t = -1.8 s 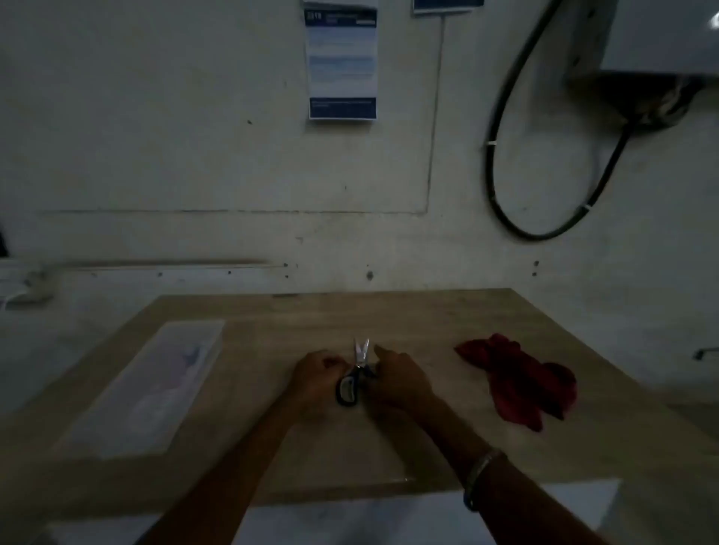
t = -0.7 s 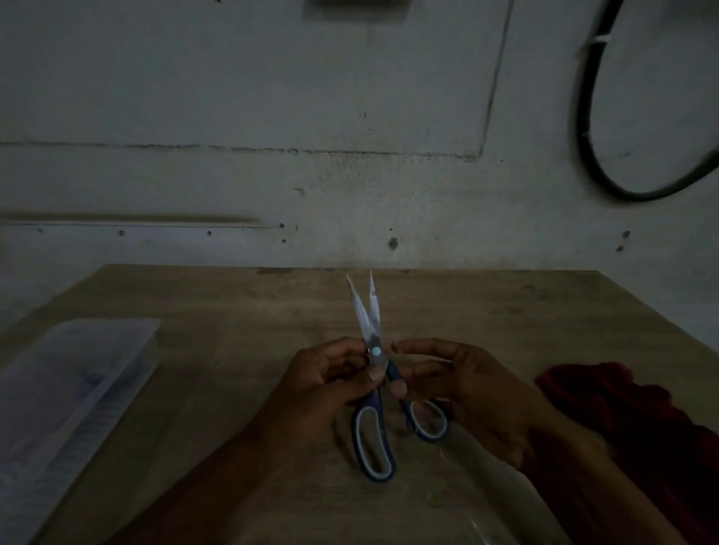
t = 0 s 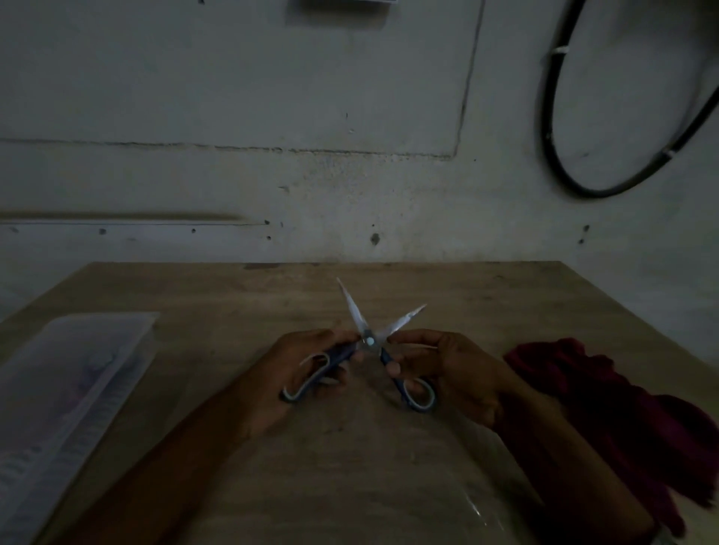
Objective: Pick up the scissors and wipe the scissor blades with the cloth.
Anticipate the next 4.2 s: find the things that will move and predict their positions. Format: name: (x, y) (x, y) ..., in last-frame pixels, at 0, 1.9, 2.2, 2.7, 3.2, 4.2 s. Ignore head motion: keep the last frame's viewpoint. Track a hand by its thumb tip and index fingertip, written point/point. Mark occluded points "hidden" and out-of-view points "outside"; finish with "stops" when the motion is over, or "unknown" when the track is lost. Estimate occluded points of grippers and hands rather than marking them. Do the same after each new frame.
blue-handled scissors: (370, 343) (349, 332) (339, 325) (347, 331) (343, 329) (318, 314)
red cloth: (618, 414) (582, 352) (530, 373) (530, 431) (540, 372) (445, 373)
left hand: (336, 334)/(359, 350) (343, 339)/(351, 330) (331, 332)/(339, 321) (339, 330)/(346, 320) (336, 330)/(342, 320) (316, 318)/(324, 308)
right hand: (388, 375)/(383, 347) (657, 257)/(637, 295) (563, 292)/(535, 259) (514, 368)/(527, 361) (554, 245)/(548, 246) (334, 355)/(326, 304)

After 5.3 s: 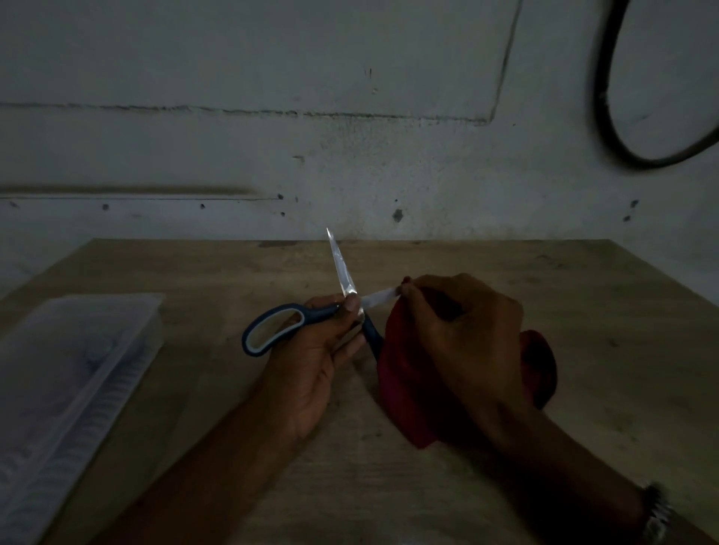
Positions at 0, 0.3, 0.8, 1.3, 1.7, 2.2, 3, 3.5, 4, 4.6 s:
blue-handled scissors: (353, 303) (351, 303) (351, 305) (347, 307) (345, 308) (344, 305) (336, 297) (345, 296) (362, 302) (354, 306)
red cloth: (425, 376) (414, 379) (407, 359) (496, 367) (413, 367) (501, 364) (425, 366) (504, 362) (439, 401) (430, 388)
left hand: (355, 306)/(354, 293) (353, 307)/(352, 299) (348, 302)/(348, 291) (350, 303)/(353, 293) (349, 302)/(339, 297) (341, 302)/(348, 291) (331, 294)/(334, 285) (348, 298)/(352, 287) (361, 306)/(356, 294) (353, 305)/(351, 293)
right hand: (412, 292)/(408, 278) (399, 296)/(395, 283) (418, 287)/(415, 259) (382, 345)/(381, 287) (419, 317)/(412, 272) (384, 351)/(371, 291) (425, 299)/(422, 267) (373, 320)/(364, 295) (396, 302)/(391, 293) (418, 312)/(416, 296)

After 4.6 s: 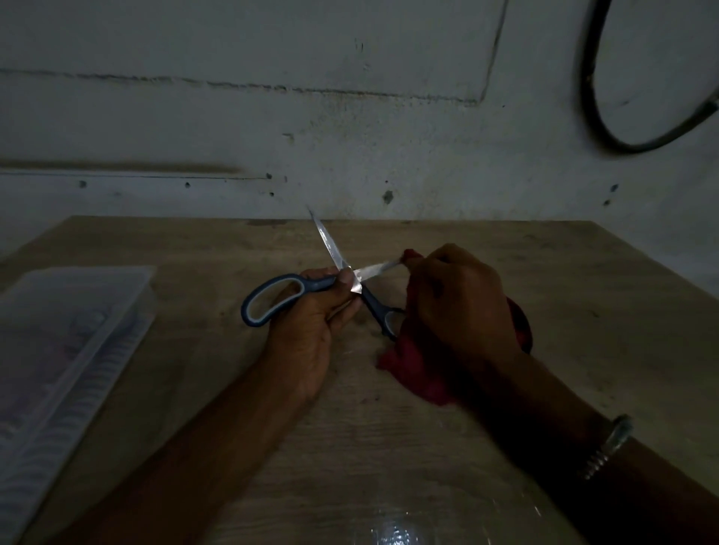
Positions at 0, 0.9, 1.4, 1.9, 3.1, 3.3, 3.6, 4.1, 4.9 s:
blue-handled scissors: (351, 278) (346, 273) (341, 272) (348, 274) (333, 275) (331, 272) (338, 274) (341, 271) (335, 270)
red cloth: (425, 357) (484, 330) (431, 332) (499, 327) (434, 347) (418, 335) (503, 330) (485, 326) (492, 325)
left hand: (350, 275)/(347, 266) (352, 279)/(350, 270) (344, 273)/(340, 266) (349, 273)/(346, 264) (333, 269)/(334, 265) (331, 270)/(333, 267) (338, 270)/(336, 267) (344, 273)/(342, 264) (337, 272)/(336, 264)
right hand: (413, 284)/(411, 269) (376, 307)/(359, 271) (443, 247)/(447, 206) (390, 325)/(381, 267) (436, 281)/(436, 265) (413, 292)/(411, 258) (394, 302)/(388, 245) (371, 305)/(354, 266) (377, 318)/(352, 266)

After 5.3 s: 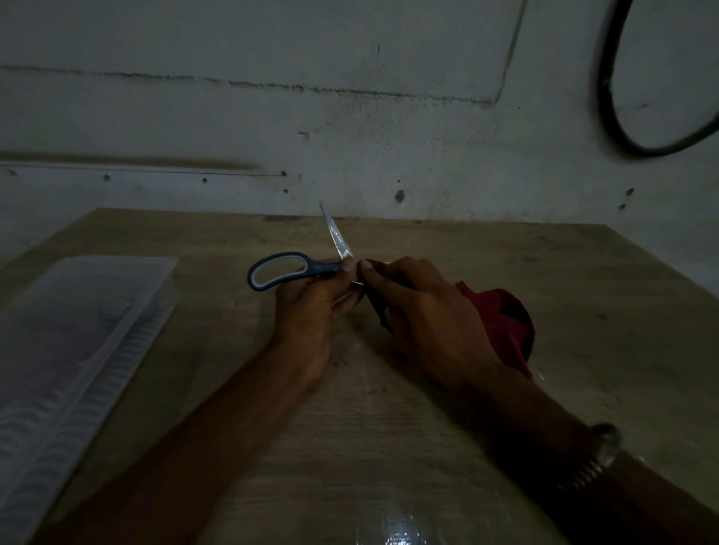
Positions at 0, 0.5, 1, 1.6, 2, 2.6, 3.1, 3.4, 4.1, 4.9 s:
blue-handled scissors: (349, 265) (343, 262) (348, 263) (342, 265) (339, 242) (354, 261) (372, 275) (362, 272) (377, 278) (374, 279)
red cloth: (499, 324) (494, 326) (490, 326) (420, 341) (429, 326) (418, 337) (427, 348) (437, 327) (427, 329) (441, 318)
left hand: (351, 268)/(352, 262) (343, 260)/(345, 256) (350, 266)/(354, 258) (342, 259)/(341, 258) (336, 230)/(343, 245) (355, 250)/(358, 264) (369, 265)/(378, 280) (359, 259)/(371, 267) (373, 267)/(379, 277) (369, 266)/(375, 276)
right hand: (387, 318)/(366, 262) (378, 329)/(367, 260) (367, 327)/(369, 265) (411, 297)/(415, 244) (446, 245)/(423, 236) (399, 268)/(392, 244) (400, 270)/(401, 255) (455, 234)/(451, 230) (418, 248)/(412, 241) (461, 225)/(459, 212)

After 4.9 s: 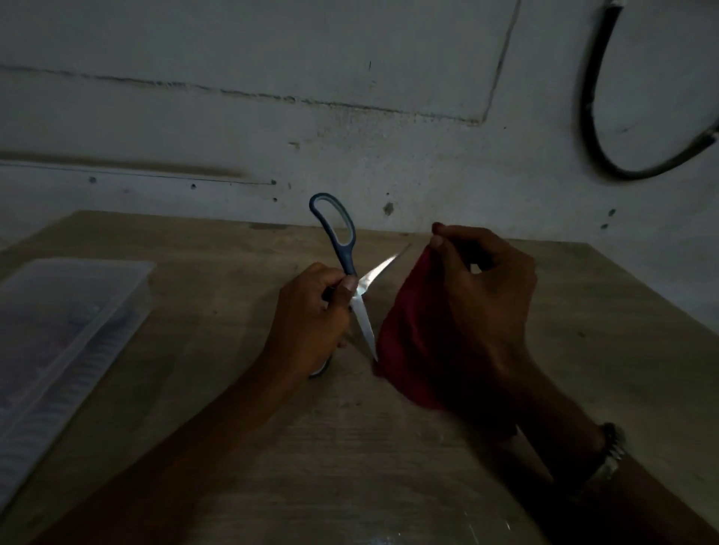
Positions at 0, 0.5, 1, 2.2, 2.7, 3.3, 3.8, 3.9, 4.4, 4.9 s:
red cloth: (418, 331) (383, 340) (384, 338) (380, 340) (397, 335) (394, 331) (394, 333) (404, 327) (396, 335) (416, 332)
right hand: (439, 239)/(438, 226) (362, 290)/(374, 262) (371, 281)/(376, 266) (360, 292)/(363, 278) (400, 262)/(407, 253) (388, 269)/(395, 259) (387, 270)/(394, 263) (405, 258)/(415, 251) (378, 279)/(389, 271) (418, 258)/(424, 251)

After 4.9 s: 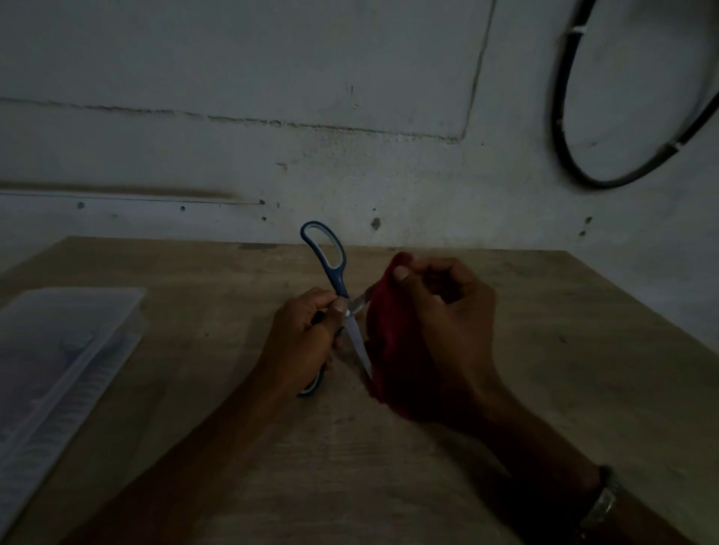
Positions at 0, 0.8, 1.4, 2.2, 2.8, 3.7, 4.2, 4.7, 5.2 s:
blue-handled scissors: (345, 308) (348, 307) (346, 303) (341, 300) (338, 307) (303, 307) (321, 316) (345, 276) (330, 250)
red cloth: (402, 346) (426, 352) (394, 366) (459, 350) (415, 350) (389, 372) (392, 375) (396, 370) (373, 379)
left hand: (341, 300)/(353, 310) (357, 298)/(359, 319) (354, 299)/(355, 316) (349, 300)/(354, 312) (345, 297)/(350, 317) (307, 287)/(315, 303) (342, 312)/(342, 325) (269, 252)/(343, 280) (320, 267)/(316, 239)
right hand: (402, 275)/(407, 269) (440, 265)/(444, 266) (375, 294)/(371, 276) (362, 324)/(354, 279) (426, 262)/(419, 246) (396, 296)/(391, 284) (399, 268)/(387, 259) (430, 266)/(417, 262) (389, 307)/(378, 301)

